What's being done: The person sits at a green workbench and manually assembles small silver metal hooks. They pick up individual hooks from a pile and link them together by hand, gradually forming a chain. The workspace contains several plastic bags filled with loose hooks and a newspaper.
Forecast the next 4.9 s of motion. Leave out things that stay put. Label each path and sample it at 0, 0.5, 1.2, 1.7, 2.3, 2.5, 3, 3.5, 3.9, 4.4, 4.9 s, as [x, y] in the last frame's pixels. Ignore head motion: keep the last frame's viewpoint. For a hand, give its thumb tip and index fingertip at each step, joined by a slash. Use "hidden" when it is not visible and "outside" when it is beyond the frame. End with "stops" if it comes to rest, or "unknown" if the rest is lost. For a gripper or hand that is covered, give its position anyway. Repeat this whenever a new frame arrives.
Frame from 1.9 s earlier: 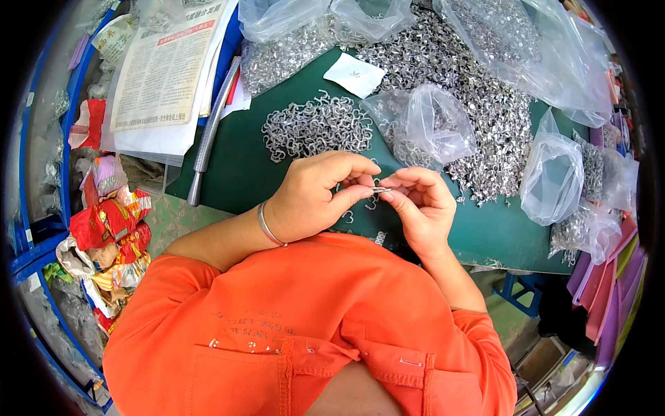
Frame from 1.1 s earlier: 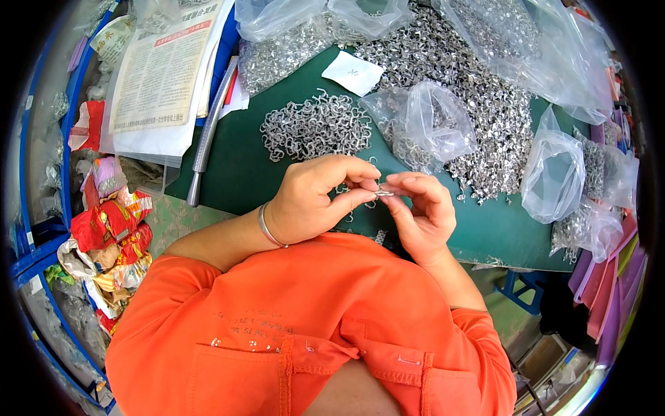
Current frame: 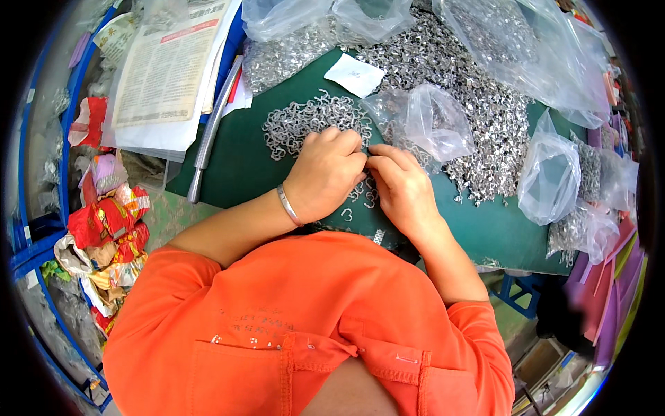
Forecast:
small silver hook: hidden [377, 180] [384, 185] [378, 187] [371, 189] [373, 191] [390, 189] hidden hidden hidden hidden
left hand: [358, 175]/[362, 163] [363, 182]/[367, 172] [379, 199]/[387, 174] [330, 148]/[344, 148] [363, 190]/[364, 192] [364, 196]/[364, 190] [360, 192]/[361, 183] [320, 144]/[332, 124] outside [323, 186]/[323, 152] [315, 139]/[280, 93]
right hand: [380, 174]/[374, 159] [382, 186]/[399, 163] [390, 189]/[404, 171] [373, 174]/[376, 165] [375, 195]/[382, 193] [378, 198]/[393, 189] [395, 196]/[401, 195] [412, 180]/[417, 167] [377, 200]/[380, 188] [389, 193]/[392, 186] [359, 218]/[381, 158]

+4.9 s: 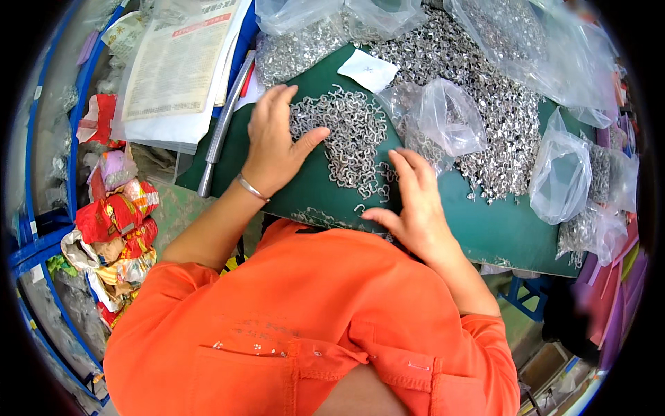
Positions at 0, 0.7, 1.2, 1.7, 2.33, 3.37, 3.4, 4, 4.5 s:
bunch of silver metal hooks: [330, 122] [319, 130] [309, 112] [294, 120] [319, 115] [313, 146] [315, 147] [321, 157] [328, 164]
small silver hook: hidden hidden hidden hidden [388, 158] [369, 130] [372, 129] [367, 135] [376, 143]
left hand: [329, 133]/[294, 87] [337, 116]/[328, 108] [311, 91]/[321, 98] [307, 87]/[314, 87] [351, 128]/[353, 117] [337, 114]/[349, 107] [338, 114]/[351, 109] [353, 123]/[360, 122] [356, 126]/[377, 135]
right hand: [372, 215]/[396, 154] [343, 174]/[347, 127] [378, 121]/[373, 112] [377, 137]/[373, 124] [394, 167]/[417, 133] [375, 144]/[380, 126] [375, 144]/[382, 127] [371, 153]/[372, 144] [386, 149]/[387, 142]

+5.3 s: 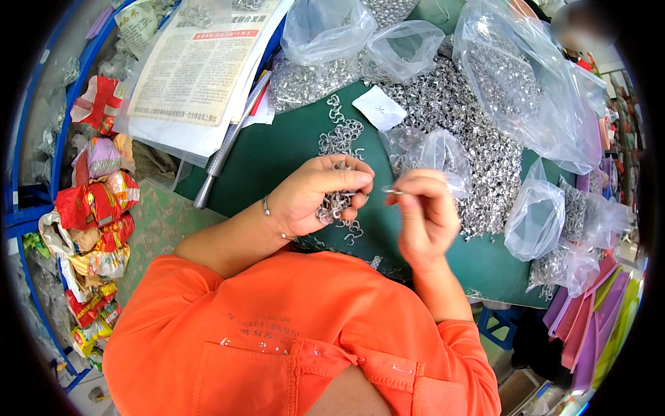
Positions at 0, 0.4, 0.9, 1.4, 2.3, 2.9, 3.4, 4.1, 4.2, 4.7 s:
bunch of silver metal hooks: [336, 202] [315, 187] [323, 187] [334, 191] [344, 204] [344, 215] [341, 208] stops
small silver hook: hidden [363, 198] [372, 204] [382, 211] hidden hidden hidden hidden hidden hidden
left hand: [360, 171]/[369, 177] [330, 151]/[340, 157] [336, 156]/[354, 156] [342, 161]/[360, 163] [361, 183]/[367, 180] [364, 197]/[375, 198] [366, 189]/[372, 189] [368, 195]/[374, 189] [369, 195]/[375, 188] [366, 186]/[376, 183]
right hand: [399, 193]/[402, 189] [385, 214]/[375, 204] [379, 208]/[371, 200] [387, 217]/[401, 217] [427, 191]/[431, 190] [382, 207]/[376, 191] [381, 205]/[388, 200] [385, 198]/[389, 194] [385, 197]/[392, 194] [388, 200]/[396, 198]

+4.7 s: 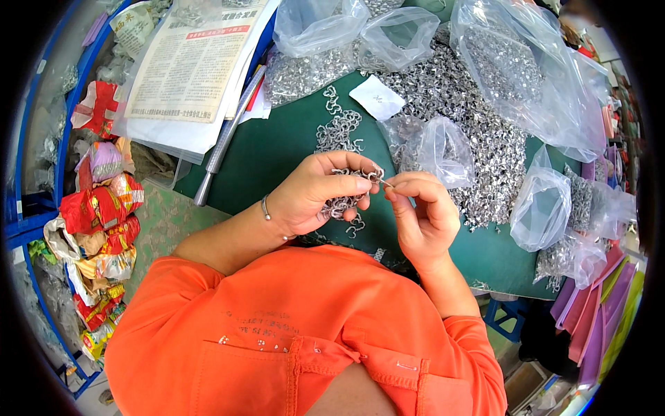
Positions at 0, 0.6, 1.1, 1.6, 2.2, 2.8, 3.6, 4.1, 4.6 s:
bunch of silver metal hooks: [341, 202] [340, 202] [343, 201] [344, 200] [342, 202] [343, 197] [333, 194] [328, 176] [316, 162]
small silver hook: hidden hidden hidden hidden [381, 190] [381, 190] [376, 174] [355, 146] [362, 148]
left hand: [365, 177]/[376, 174] [363, 175]/[372, 178] [361, 176]/[372, 177] [363, 183]/[371, 178] [366, 185]/[373, 177] [367, 187]/[371, 178] [357, 176]/[361, 175] [342, 143]/[344, 143] [350, 156]/[342, 153]
right hand: [389, 191]/[396, 189] [387, 193]/[390, 188] [383, 196]/[387, 185] [459, 160]/[469, 152] [383, 196]/[393, 184] [393, 192]/[391, 183] [389, 176]/[388, 168] [368, 151]/[363, 145] [374, 156]/[373, 151]

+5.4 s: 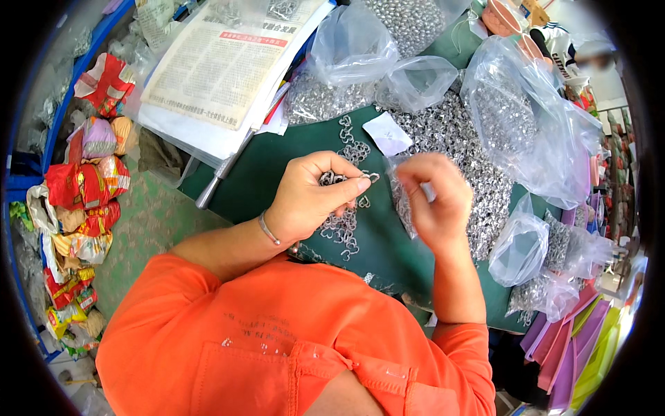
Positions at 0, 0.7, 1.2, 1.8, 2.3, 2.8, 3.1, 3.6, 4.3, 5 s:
bunch of silver metal hooks: [332, 184] [341, 189] [346, 199] [329, 209] [344, 211] [348, 214] [348, 219] [345, 212] [342, 225] [336, 234]
small silver hook: [371, 177] [379, 192] [399, 205] hidden hidden hidden hidden hidden hidden hidden
left hand: [363, 185]/[358, 184] [370, 193]/[365, 191] [371, 210]/[372, 201] [349, 184]/[357, 181] [365, 224]/[368, 216] [365, 226]/[370, 215] [373, 227]/[373, 218] [370, 216]/[371, 210] [368, 217]/[372, 215] [363, 212]/[368, 227]
right hand: [408, 175]/[407, 171] [386, 201]/[396, 184] [411, 211]/[418, 204] [373, 210]/[368, 199] [375, 226]/[391, 210] [382, 226]/[400, 214] [379, 226]/[381, 218] [380, 221]/[380, 213] [386, 219]/[386, 211] [390, 223]/[391, 214]

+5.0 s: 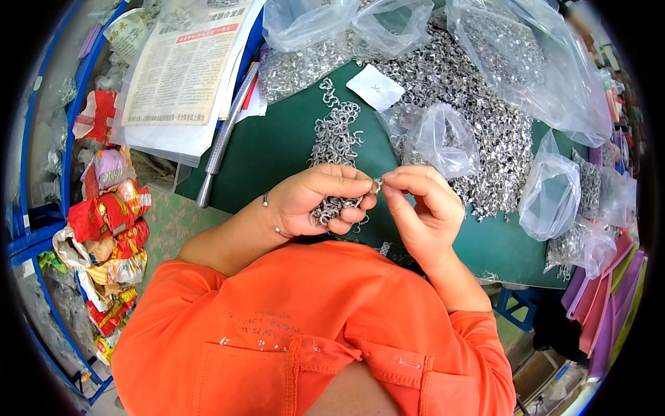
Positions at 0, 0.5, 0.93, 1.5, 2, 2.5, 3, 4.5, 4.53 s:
bunch of silver metal hooks: [332, 208] [334, 208] [342, 192] [350, 177] [347, 192] [342, 174] [346, 174] [345, 190] [345, 192]
small silver hook: hidden hidden hidden hidden hidden [379, 186] [401, 173] hidden hidden
left hand: [358, 178]/[368, 194] [358, 179]/[369, 193] [352, 158]/[377, 177] [341, 138]/[383, 143] [358, 160]/[374, 166] [365, 187]/[367, 161] [365, 188]/[372, 161] [361, 169]/[374, 161] [365, 171]/[375, 165]
right hand: [391, 186]/[389, 175] [383, 192]/[382, 185] [454, 161]/[461, 156] [376, 187]/[379, 170] [384, 187]/[387, 180] [387, 192]/[399, 171] [408, 183]/[412, 172] [394, 176]/[388, 159] [392, 178]/[386, 158]

